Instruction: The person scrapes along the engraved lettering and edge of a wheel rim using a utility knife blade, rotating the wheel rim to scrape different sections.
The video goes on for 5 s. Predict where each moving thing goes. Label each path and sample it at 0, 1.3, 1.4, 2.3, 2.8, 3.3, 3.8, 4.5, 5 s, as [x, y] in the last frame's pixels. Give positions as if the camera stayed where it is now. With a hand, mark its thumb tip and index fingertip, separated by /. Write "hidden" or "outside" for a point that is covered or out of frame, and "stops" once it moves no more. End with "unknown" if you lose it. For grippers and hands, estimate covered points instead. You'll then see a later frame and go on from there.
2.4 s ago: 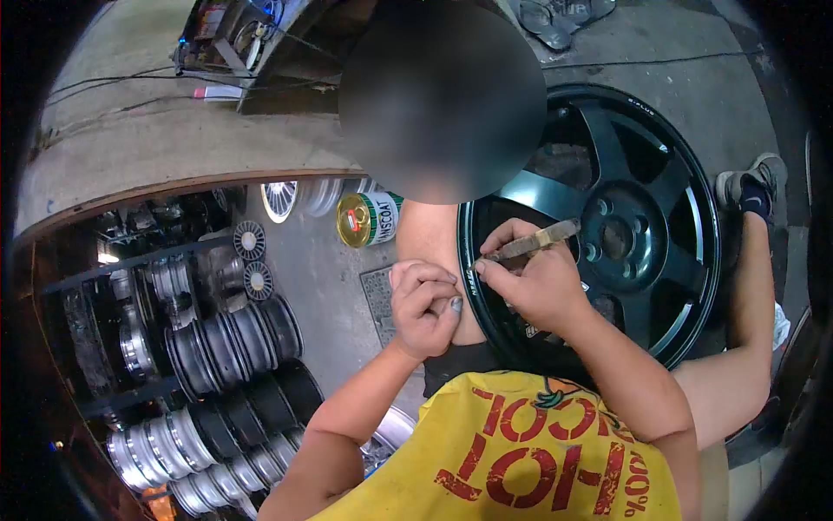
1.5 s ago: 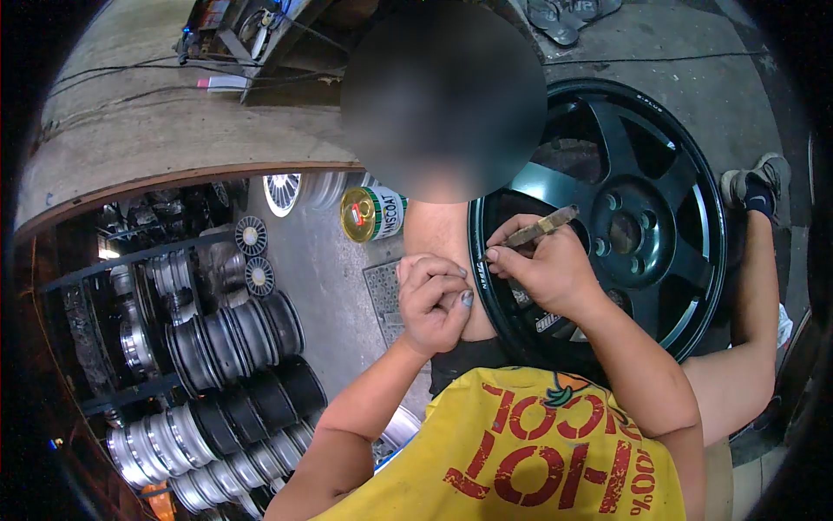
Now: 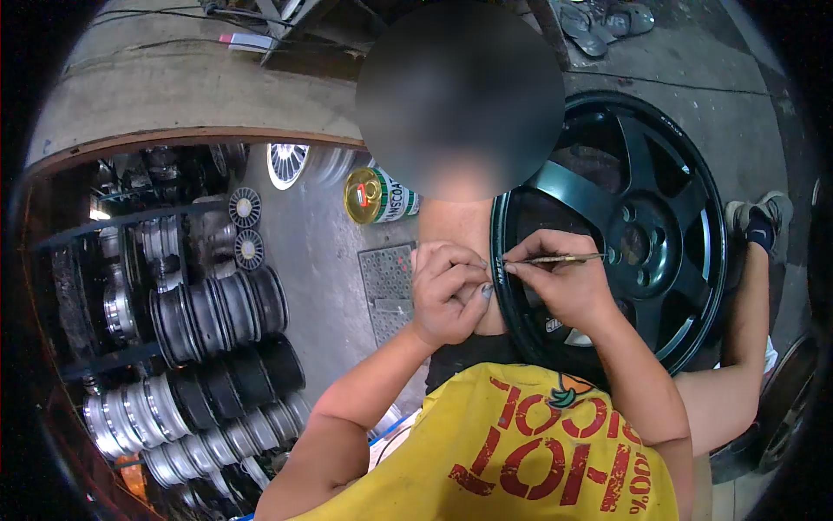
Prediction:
utility knife blade with taped grip: [556, 259] [564, 256] [563, 255] [562, 252] [563, 249] [559, 255] [605, 235] [578, 284] [517, 289]
left hand: [484, 288]/[479, 281] [483, 287]/[479, 281] [482, 287]/[478, 282] [484, 287]/[482, 280] [484, 288]/[483, 282] [485, 286]/[484, 281] [487, 291]/[498, 245] [511, 355]/[520, 323] [479, 308]/[497, 280]
right hand: [510, 270]/[513, 261] [513, 258]/[524, 253] [513, 258]/[524, 253] [512, 260]/[523, 256] [514, 259]/[525, 256] [512, 262]/[522, 259] [573, 214]/[559, 204] [570, 259]/[545, 215] [516, 302]/[514, 278]

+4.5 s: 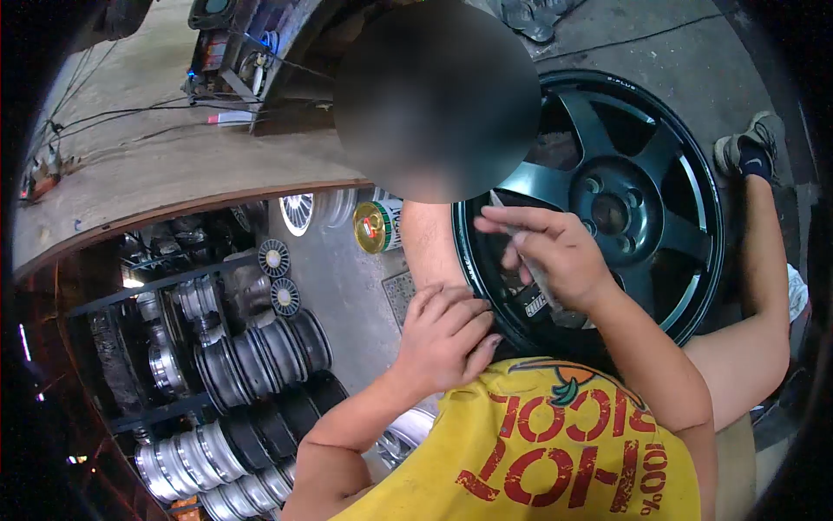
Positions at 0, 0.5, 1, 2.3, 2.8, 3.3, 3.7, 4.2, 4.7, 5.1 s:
utility knife blade with taped grip: [531, 263] [483, 280] [482, 278] [481, 275] [486, 277] [487, 276] [483, 270] [523, 270] [534, 268] [530, 268]
left hand: [490, 342]/[490, 311] [459, 305]/[466, 277] [461, 305]/[467, 276] [463, 304]/[469, 275] [463, 303]/[468, 275] [462, 303]/[470, 276] [461, 304]/[468, 273] [469, 305]/[470, 268] [501, 339]/[483, 288] [465, 331]/[465, 324]
right hand: [514, 241]/[485, 208] [482, 292]/[482, 272] [481, 286]/[478, 271] [479, 281]/[478, 266] [482, 283]/[479, 268] [481, 282]/[479, 269] [481, 276]/[477, 260] [501, 250]/[489, 226] [508, 236]/[495, 214] [509, 236]/[493, 217]

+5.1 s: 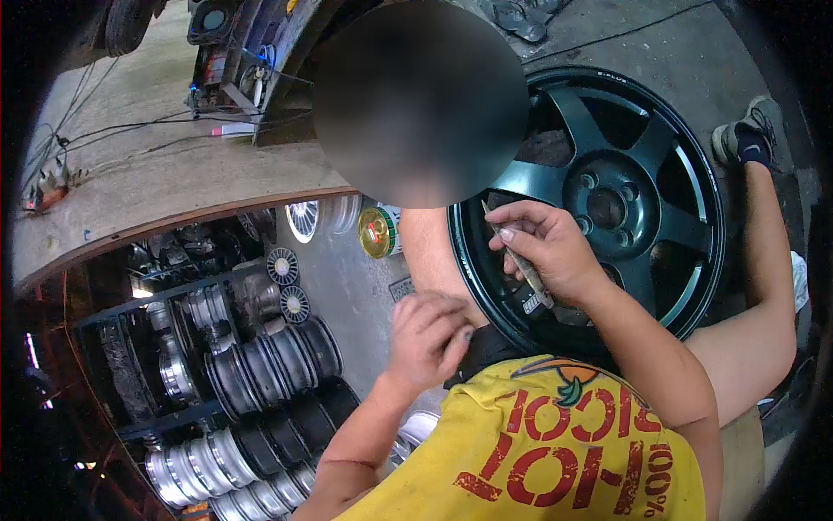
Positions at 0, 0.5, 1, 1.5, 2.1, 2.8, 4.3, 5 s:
utility knife blade with taped grip: [525, 264] [501, 231] [485, 228] [477, 251] stops
left hand: [463, 329]/[462, 322] [464, 303]/[463, 276] [456, 289]/[457, 266] [463, 288]/[466, 261] [464, 288]/[467, 257] [469, 287]/[468, 255] [465, 291]/[464, 261] [464, 291]/[463, 260]
right hand: [502, 233]/[486, 216] [498, 243]/[488, 218] [489, 234]/[480, 226] [487, 258]/[486, 250] [486, 255]/[489, 256] [490, 249]/[487, 249] [491, 252]/[491, 253] [481, 257]/[485, 256]

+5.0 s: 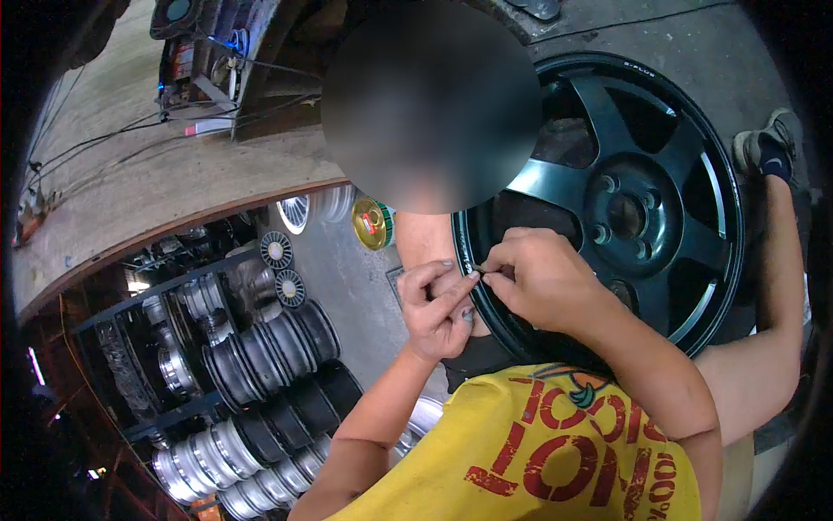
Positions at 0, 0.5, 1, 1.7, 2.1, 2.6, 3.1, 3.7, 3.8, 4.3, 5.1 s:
utility knife blade with taped grip: [484, 268] [529, 261] [501, 234] hidden hidden hidden hidden [481, 251] [486, 249] [504, 241] [537, 227]
left hand: [472, 312]/[471, 276] [479, 300]/[471, 264] [465, 315]/[471, 288] [484, 307]/[480, 267] [487, 309]/[479, 261] [487, 309]/[476, 266] [489, 307]/[476, 260] [490, 308]/[476, 257] [490, 307]/[475, 256] [489, 308]/[477, 259] [486, 309]/[479, 270]
right hand: [493, 279]/[496, 275] [505, 238]/[489, 225] [504, 238]/[487, 222] [494, 255]/[500, 252] [492, 258]/[499, 255] [488, 258]/[491, 253] [492, 249]/[492, 247] [487, 250]/[496, 246] [486, 249]/[495, 246] [490, 249]/[489, 243] [503, 261]/[497, 256]

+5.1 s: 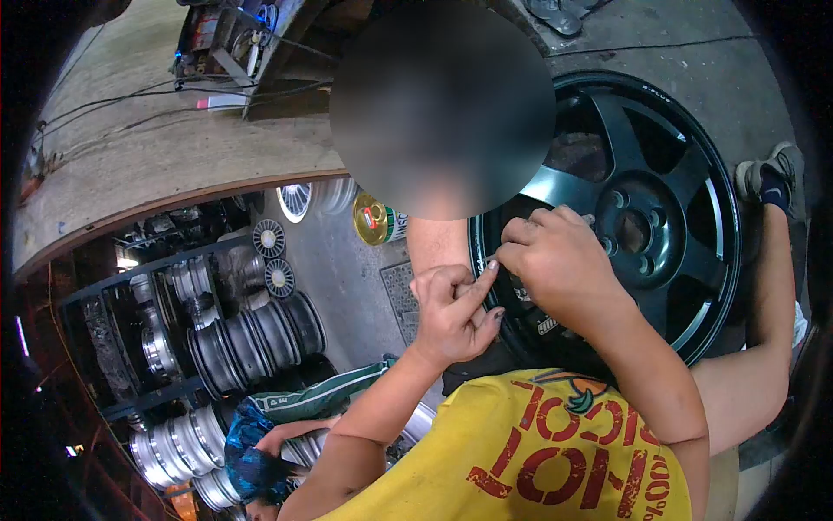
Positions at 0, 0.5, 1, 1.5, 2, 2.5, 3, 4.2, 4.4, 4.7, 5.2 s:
utility knife blade with taped grip: [553, 234] [550, 231] [563, 230] [610, 216] [518, 298] [515, 295] [521, 292] [514, 250] [516, 259] [509, 276] [505, 278]
left hand: [494, 312]/[491, 272] [494, 314]/[491, 268] [494, 313]/[492, 270] [484, 300]/[475, 263] [479, 318]/[487, 283] [479, 312]/[487, 277] [479, 309]/[489, 275] [479, 316]/[484, 285] [477, 292]/[476, 255] [477, 313]/[485, 280] [475, 307]/[482, 276]
right hand: [518, 265]/[512, 259] [511, 263]/[509, 261] [512, 265]/[505, 263] [596, 188]/[592, 151] [510, 286]/[502, 269] [508, 288]/[500, 276] [509, 276]/[501, 264] [522, 259]/[517, 246] [525, 273]/[518, 257] [519, 289]/[514, 272] [511, 288]/[508, 278]

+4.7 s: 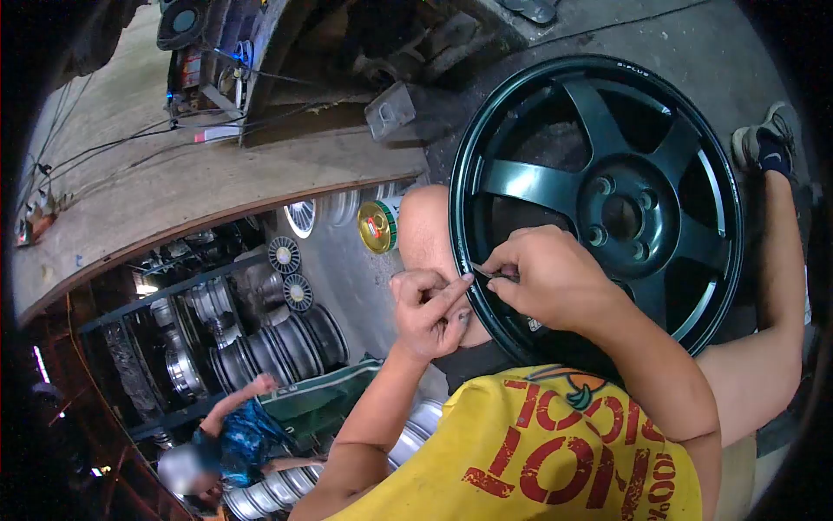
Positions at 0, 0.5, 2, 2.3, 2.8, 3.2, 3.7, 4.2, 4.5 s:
dark green six-spoke wheel rim: [617, 215] [617, 215] [617, 215] [617, 215] [617, 215] [617, 219] [632, 200] [644, 196] [628, 173]
utility knife blade with taped grip: [489, 274] [487, 276] [483, 272] [485, 270] [499, 224] [691, 219] [764, 264] [728, 257] [724, 208]
left hand: [465, 311]/[468, 279] [463, 306]/[467, 275] [465, 307]/[468, 274] [466, 305]/[468, 274] [448, 298]/[441, 267] [464, 294]/[454, 262] [457, 111]/[437, 98] [514, 81]/[521, 93] [457, 118]/[478, 127]
right hand: [499, 285]/[495, 269] [492, 285]/[491, 275] [489, 283]/[488, 274] [489, 280]/[487, 272] [507, 231]/[493, 211] [672, 145]/[658, 111] [772, 237]/[773, 226] [735, 234]/[738, 221] [729, 183]/[730, 169]

